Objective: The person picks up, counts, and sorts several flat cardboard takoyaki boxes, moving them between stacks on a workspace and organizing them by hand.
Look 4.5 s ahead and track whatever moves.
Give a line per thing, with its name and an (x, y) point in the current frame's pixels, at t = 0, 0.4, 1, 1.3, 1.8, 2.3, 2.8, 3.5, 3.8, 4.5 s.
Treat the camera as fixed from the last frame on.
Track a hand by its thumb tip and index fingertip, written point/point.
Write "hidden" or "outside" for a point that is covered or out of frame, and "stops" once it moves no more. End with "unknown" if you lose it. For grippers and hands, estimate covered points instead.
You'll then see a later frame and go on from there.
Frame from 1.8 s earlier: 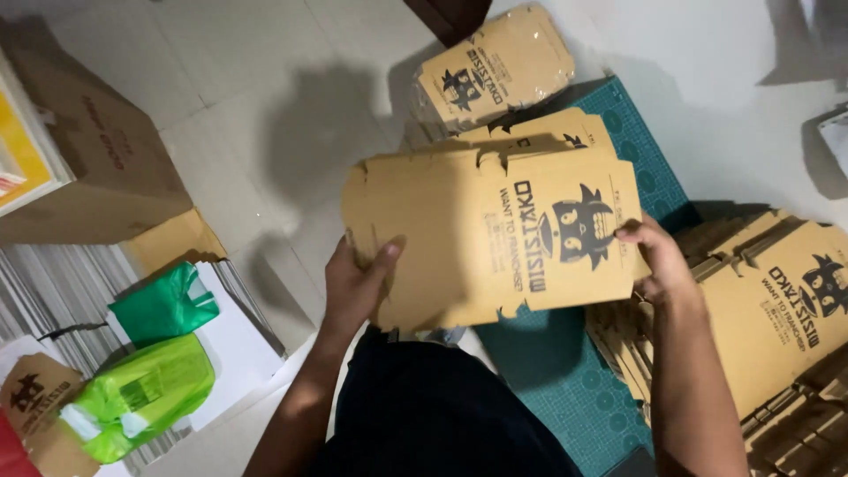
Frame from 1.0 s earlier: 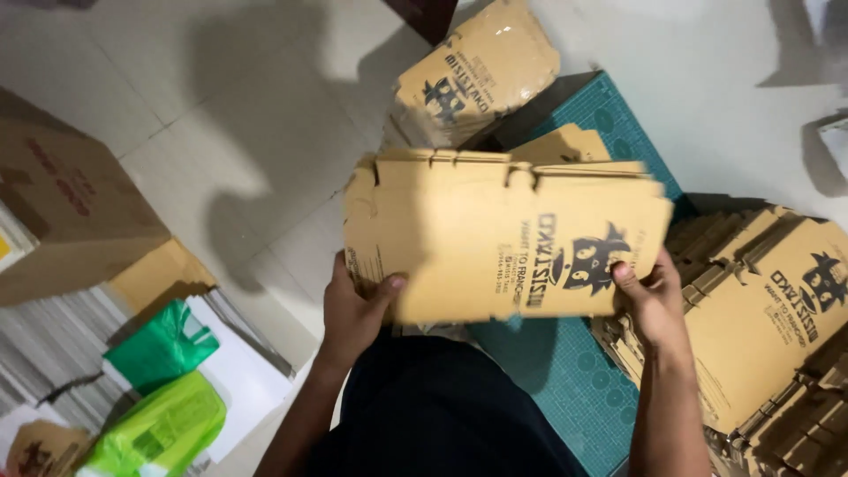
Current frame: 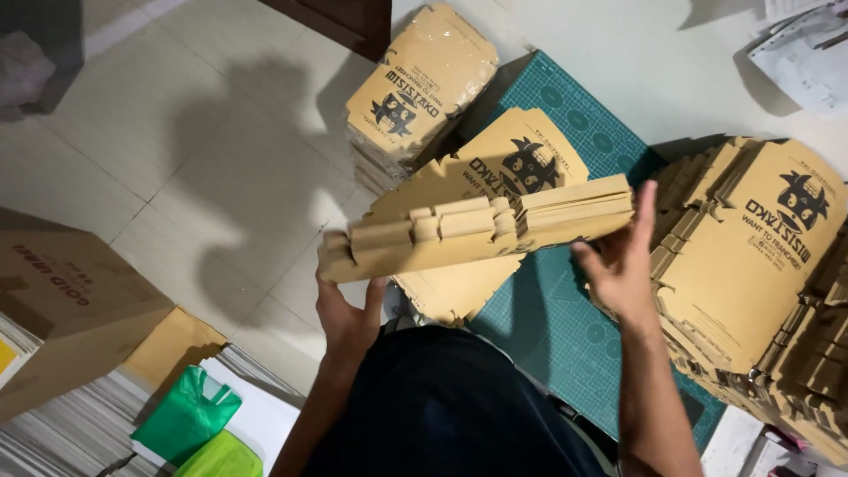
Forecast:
bundle of flat printed cardboard takoyaki boxes: (477, 231) (478, 217) (463, 343) (478, 372) outside outside outside outside outside outside
left hand: (383, 280)/(328, 248) (383, 264)/(352, 228) (360, 331)/(368, 313) (385, 336)/(416, 319) (455, 461)/(438, 406) outside outside outside outside outside
right hand: (572, 248)/(650, 184) (589, 215)/(596, 185) (582, 362)/(554, 351) (570, 448)/(544, 426) outside outside outside outside outside outside

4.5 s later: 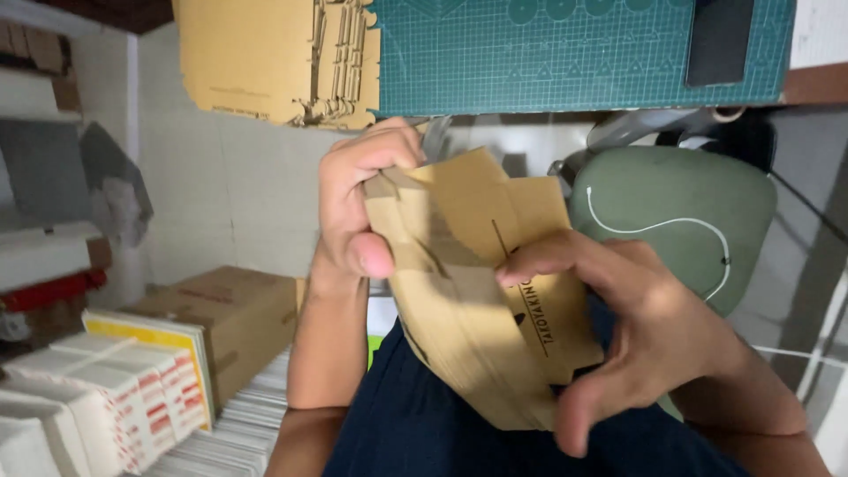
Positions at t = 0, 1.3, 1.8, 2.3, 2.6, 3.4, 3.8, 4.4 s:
bundle of flat printed cardboard takoyaki boxes: (477, 298) (490, 289) (369, 267) (363, 258) (433, 261) (566, 312) (517, 309) (333, 298)
left hand: (365, 267)/(402, 199) (381, 250)/(428, 179) (255, 221)/(329, 165) (231, 214)/(318, 156) (308, 223)/(370, 158) (475, 295)/(481, 213) (414, 291)/(443, 211) (210, 276)/(283, 201)
right hand: (574, 429)/(516, 280) (568, 426)/(539, 293) (416, 416)/(430, 301) (424, 390)/(431, 276) (506, 391)/(497, 271) (658, 446)/(643, 361) (623, 358)/(596, 342) (400, 425)/(414, 348)

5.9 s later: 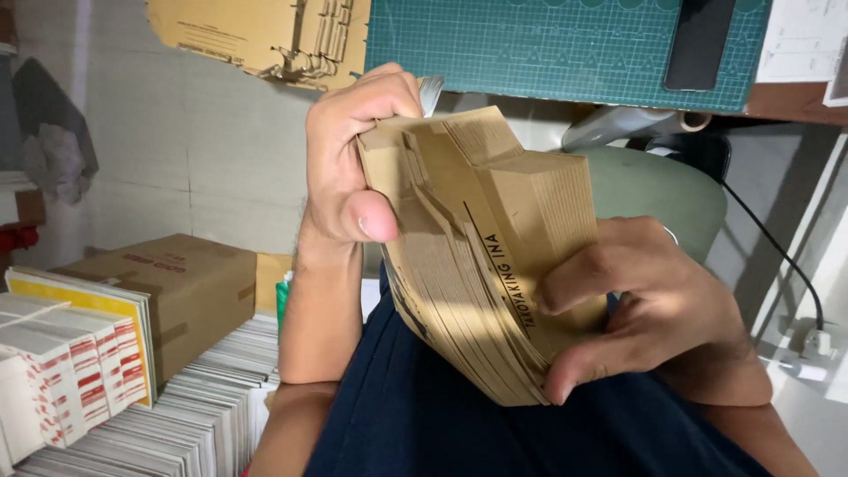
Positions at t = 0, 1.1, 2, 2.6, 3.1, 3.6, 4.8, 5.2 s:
bundle of flat printed cardboard takoyaki boxes: (480, 254) (441, 251) (260, 257) (313, 242) (422, 237) (395, 253) (311, 257) (405, 250)
left hand: (365, 225)/(400, 158) (320, 224)/(374, 159) (110, 224)/(217, 160) (163, 210)/(251, 148) (310, 206)/(387, 41) (300, 223)/(376, 66) (252, 217)/(294, 76) (318, 221)/(373, 62)
right hand: (555, 393)/(554, 315) (531, 370)/(510, 323) (317, 390)/(333, 330) (384, 368)/(395, 319) (486, 390)/(518, 306) (448, 387)/(489, 318) (374, 364)/(417, 321) (490, 333)/(501, 295)

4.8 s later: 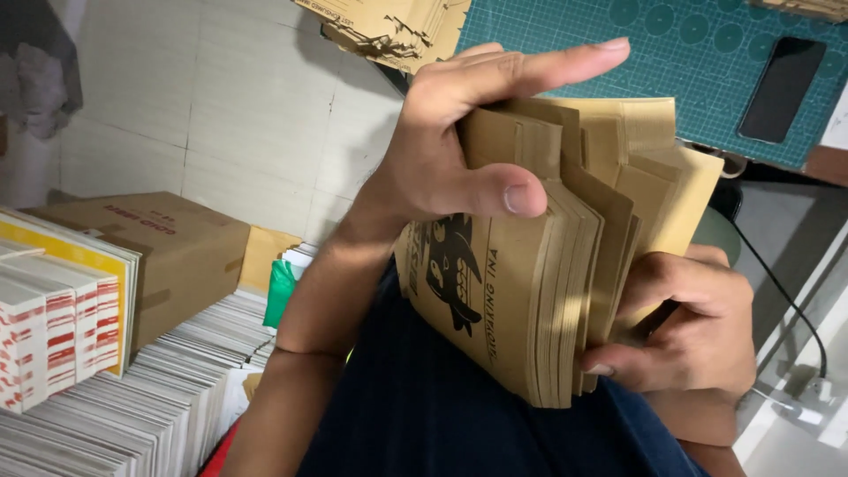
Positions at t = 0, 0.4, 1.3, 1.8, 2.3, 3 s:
bundle of flat printed cardboard takoyaki boxes: (543, 249) (634, 256) (623, 274) (502, 275) (506, 267) (647, 238)
left hand: (540, 199)/(601, 53) (634, 215)/(689, 55) (608, 246)/(661, 56) (448, 245)/(519, 76) (417, 226)/(514, 96) (569, 194)/(541, 186)
right hand: (586, 371)/(621, 331) (679, 351)/(686, 314) (644, 408)/(654, 331) (529, 401)/(537, 327) (537, 320)/(524, 307) (686, 289)/(656, 252)

